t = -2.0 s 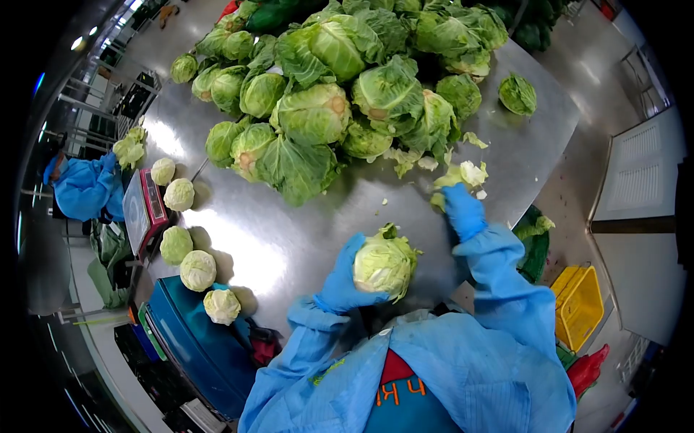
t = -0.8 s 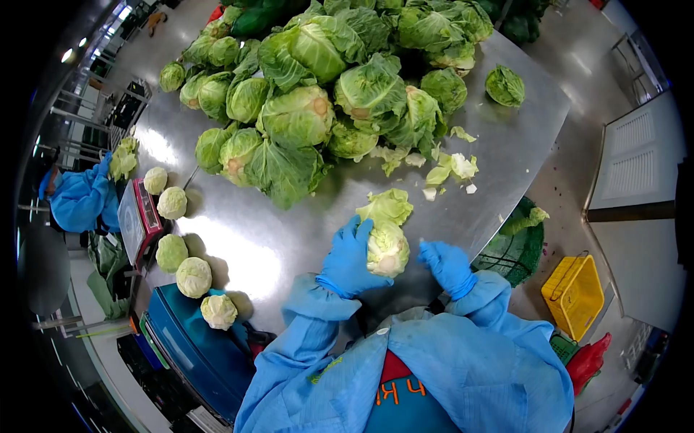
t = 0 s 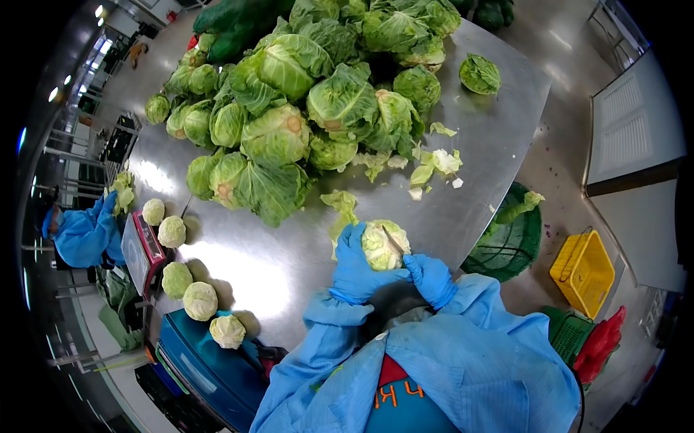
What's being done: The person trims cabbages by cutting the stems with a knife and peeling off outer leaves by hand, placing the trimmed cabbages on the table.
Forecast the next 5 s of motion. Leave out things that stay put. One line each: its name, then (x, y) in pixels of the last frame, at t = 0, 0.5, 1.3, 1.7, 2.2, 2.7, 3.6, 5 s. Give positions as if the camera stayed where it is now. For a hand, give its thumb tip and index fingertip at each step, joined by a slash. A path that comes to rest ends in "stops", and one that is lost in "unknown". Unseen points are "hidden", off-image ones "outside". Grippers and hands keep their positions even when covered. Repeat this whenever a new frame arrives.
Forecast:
pale green cabbage: (384, 245) (386, 239) (359, 260) (381, 249) (375, 241) (378, 244) (347, 266) (332, 274)
small knife: (395, 242) (393, 221) hidden hidden (379, 233) (384, 218) (365, 226) hidden
left hand: (401, 268)/(363, 226) (409, 258)/(363, 224) (371, 274)/(326, 244) (399, 271)/(357, 232) (396, 260)/(355, 229) (398, 269)/(352, 229) (354, 295)/(322, 249) (338, 300)/(307, 261)
right hand: (405, 259)/(409, 272) (404, 234)/(416, 244) (439, 207)/(439, 207) (419, 253)/(427, 259) (389, 247)/(404, 250) (387, 239)/(390, 221) (353, 255)/(360, 240) (358, 268)/(354, 246)

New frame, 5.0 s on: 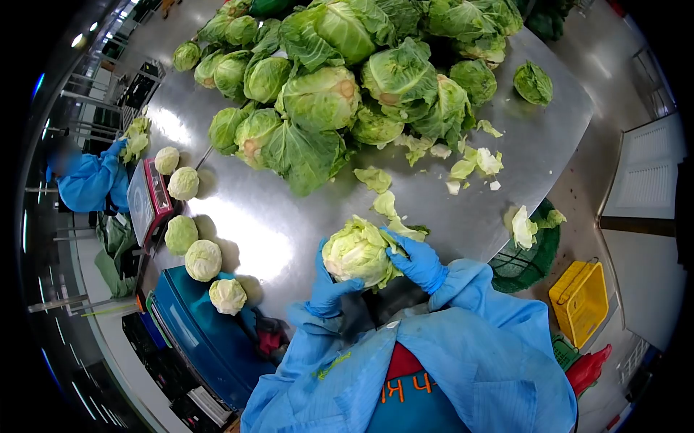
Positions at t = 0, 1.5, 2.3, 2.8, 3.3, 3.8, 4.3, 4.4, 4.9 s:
pale green cabbage: (358, 255) (371, 255) (438, 233) (438, 234) (437, 234) (417, 262) (418, 229) (415, 225) (419, 221)
small knife: hidden hidden (438, 233) (443, 224) (468, 217) (462, 217) (455, 218) (453, 221) (426, 216)
left hand: (361, 284)/(332, 237) (359, 272)/(357, 233) (444, 259)/(414, 208) (448, 262)/(416, 210) (449, 261)/(417, 212) (418, 293)/(405, 243) (418, 255)/(400, 188) (422, 263)/(398, 205) (429, 251)/(391, 195)
right hand: (387, 254)/(385, 230) (464, 213)/(463, 211) (448, 253)/(456, 255) (454, 233)/(455, 251) (455, 229)/(460, 226) (487, 220)/(490, 211) (443, 224)/(449, 207) (438, 228)/(443, 215) (439, 227)/(445, 234)

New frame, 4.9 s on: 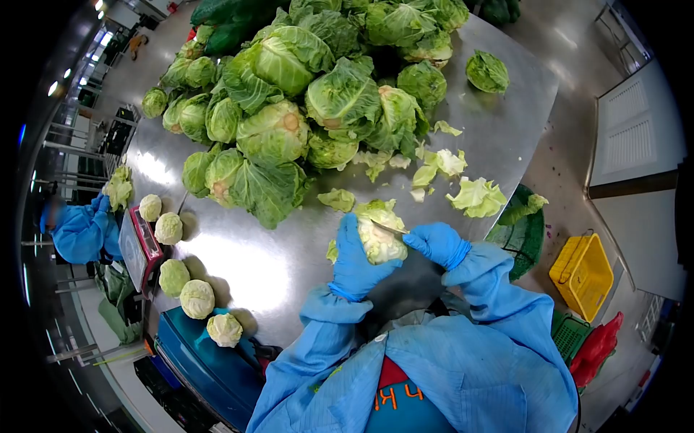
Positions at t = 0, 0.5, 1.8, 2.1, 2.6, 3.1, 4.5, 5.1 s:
pale green cabbage: (382, 236) (380, 235) (338, 271) (338, 265) (366, 256) (397, 239) stops
small knife: (390, 229) (382, 216) hidden hidden (490, 199) (408, 247) (401, 232) (405, 211)
left hand: (397, 263)/(351, 216) (399, 257)/(351, 215) (339, 292)/(326, 259) (336, 273)/(328, 252) (387, 279)/(328, 243) (411, 263)/(371, 217) (414, 264)/(368, 226) (414, 260)/(369, 228)
right hand: (403, 239)/(414, 244) (391, 227)/(410, 234) (369, 288)/(386, 247) (366, 268)/(370, 241) (485, 216)/(489, 214) (418, 267)/(430, 269) (408, 245)/(420, 258) (409, 231)/(427, 235)

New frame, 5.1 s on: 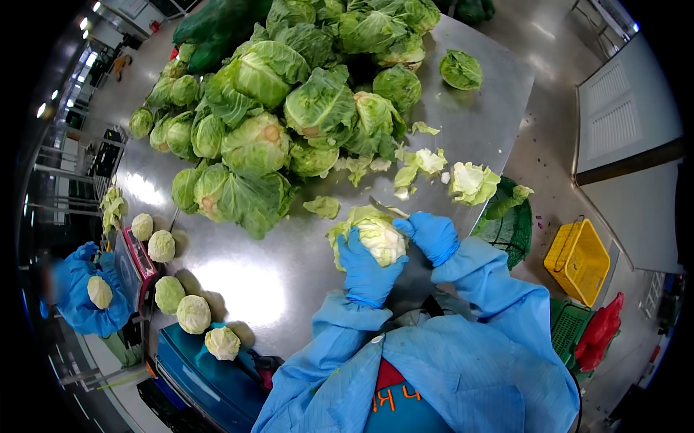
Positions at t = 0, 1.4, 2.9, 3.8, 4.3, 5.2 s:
pale green cabbage: (378, 238) (344, 265) (320, 255) (299, 266) (327, 265) (327, 270)
small knife: (388, 211) (364, 228) hidden hidden (406, 221) hidden
left hand: (401, 259)/(353, 230) (356, 276)/(328, 250) (299, 261)/(317, 250) (276, 288)/(287, 260) (341, 291)/(297, 251) (348, 293)/(303, 257)
right hand: (394, 230)/(412, 233) (359, 260)/(363, 241) (420, 233)/(420, 209) (386, 244)/(378, 231) (392, 216)/(387, 208) (359, 268)/(360, 253)

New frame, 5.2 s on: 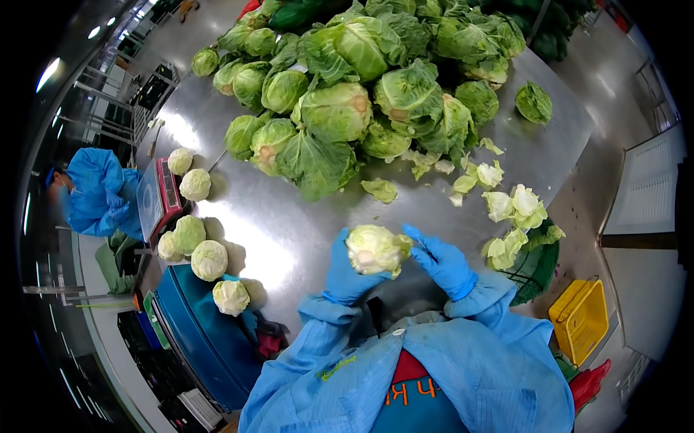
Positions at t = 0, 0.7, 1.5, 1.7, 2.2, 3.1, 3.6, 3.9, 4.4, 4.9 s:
pale green cabbage: (376, 250) (406, 242) (404, 235) (402, 238) (398, 247) (372, 262) (376, 261) (384, 264) (393, 271) (358, 235)
small knife: hidden (411, 246) (402, 221) (409, 215) (426, 202) (385, 220) (494, 187) (385, 225) (455, 145) (379, 215)
left hand: (391, 277)/(354, 232) (422, 267)/(383, 218) (421, 259)/(378, 214) (419, 261)/(374, 217) (410, 273)/(384, 221) (381, 269)/(355, 253) (368, 283)/(366, 238) (369, 279)/(384, 242) (379, 256)/(399, 253) (348, 232)/(368, 208)
right hand: (411, 256)/(414, 242) (424, 258)/(431, 261) (415, 235)/(428, 242) (422, 236)/(427, 238) (418, 222)/(417, 207) (394, 239)/(397, 233) (487, 207)/(486, 193) (406, 262)/(387, 219) (423, 167)/(428, 172) (387, 248)/(369, 205)

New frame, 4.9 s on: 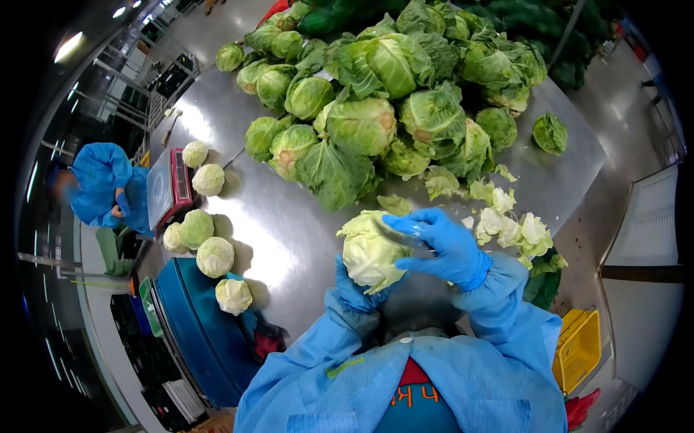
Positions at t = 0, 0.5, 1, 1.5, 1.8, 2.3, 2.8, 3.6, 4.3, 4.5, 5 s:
pale green cabbage: (374, 250) (370, 255) (360, 256) (421, 268) (439, 263) (438, 258) (442, 259) (432, 267) (428, 262) (414, 267) (417, 266)
small knife: (399, 234) (514, 178) (422, 241) (432, 260) (438, 273) (433, 256) (465, 246) (492, 224) (461, 238) (488, 225) (421, 233)
left hand: (364, 246)/(384, 224) (355, 248)/(380, 228) (327, 251)/(357, 233) (427, 294)/(399, 244) (444, 286)/(414, 236) (446, 283)/(419, 234) (448, 280)/(424, 231) (441, 282)/(423, 244) (438, 275)/(418, 238) (420, 272)/(398, 240) (422, 279)/(407, 238)
right hand: (403, 266)/(391, 224) (463, 185)/(466, 176) (407, 240)/(404, 229) (496, 267)/(488, 262) (445, 290)/(453, 294) (442, 274)/(449, 283) (451, 257)/(464, 246) (474, 234)/(486, 218) (453, 250)/(448, 249) (490, 239)/(496, 226) (427, 254)/(427, 248)

